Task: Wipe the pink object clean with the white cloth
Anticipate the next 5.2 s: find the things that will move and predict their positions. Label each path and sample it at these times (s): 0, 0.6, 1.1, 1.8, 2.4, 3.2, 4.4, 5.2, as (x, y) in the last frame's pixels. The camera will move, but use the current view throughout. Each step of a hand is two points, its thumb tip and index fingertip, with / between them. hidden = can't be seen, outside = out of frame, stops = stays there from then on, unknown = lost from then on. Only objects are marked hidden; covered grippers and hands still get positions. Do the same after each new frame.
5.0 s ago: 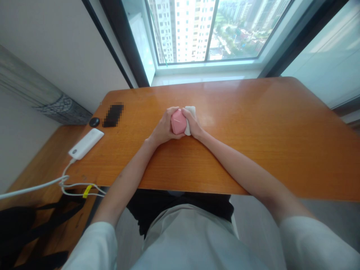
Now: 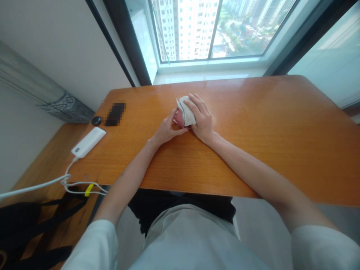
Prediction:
left hand: (188, 131)/(182, 107) (186, 125)/(176, 105) (185, 123)/(176, 107) (184, 123)/(176, 106) (184, 122)/(176, 106) (184, 123)/(176, 105) (183, 122)/(177, 106) (180, 122)/(176, 106)
right hand: (185, 115)/(181, 101) (186, 113)/(186, 96) (182, 119)/(179, 100) (185, 113)/(182, 97) (182, 116)/(181, 99) (187, 112)/(184, 96) (182, 117)/(176, 102) (180, 122)/(175, 104)

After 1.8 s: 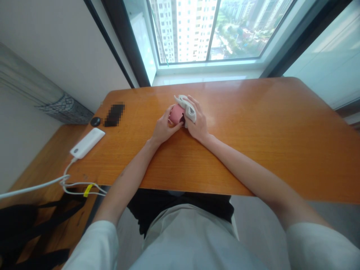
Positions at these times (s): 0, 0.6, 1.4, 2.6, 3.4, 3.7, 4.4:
white cloth: (188, 109) (185, 110) (190, 109) (184, 113) (182, 115) (187, 111) (181, 113)
left hand: (183, 124)/(175, 107) (182, 123)/(174, 107) (183, 123)/(175, 106) (182, 123)/(176, 107) (179, 123)/(174, 107) (180, 122)/(174, 108) (173, 115)/(171, 104)
right hand: (184, 114)/(181, 98) (181, 116)/(179, 100) (186, 113)/(182, 97) (180, 118)/(175, 103) (178, 122)/(174, 105) (183, 116)/(180, 99) (177, 121)/(175, 101)

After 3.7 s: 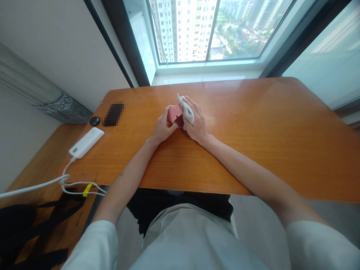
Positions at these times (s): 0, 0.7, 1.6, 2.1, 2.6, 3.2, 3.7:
white cloth: (187, 110) (180, 113) (169, 120) stops
left hand: (179, 122)/(174, 108) (172, 115)/(170, 103) unknown
right hand: (182, 115)/(180, 98) (177, 121)/(175, 101) (170, 131)/(159, 115) (170, 130)/(160, 114) stops

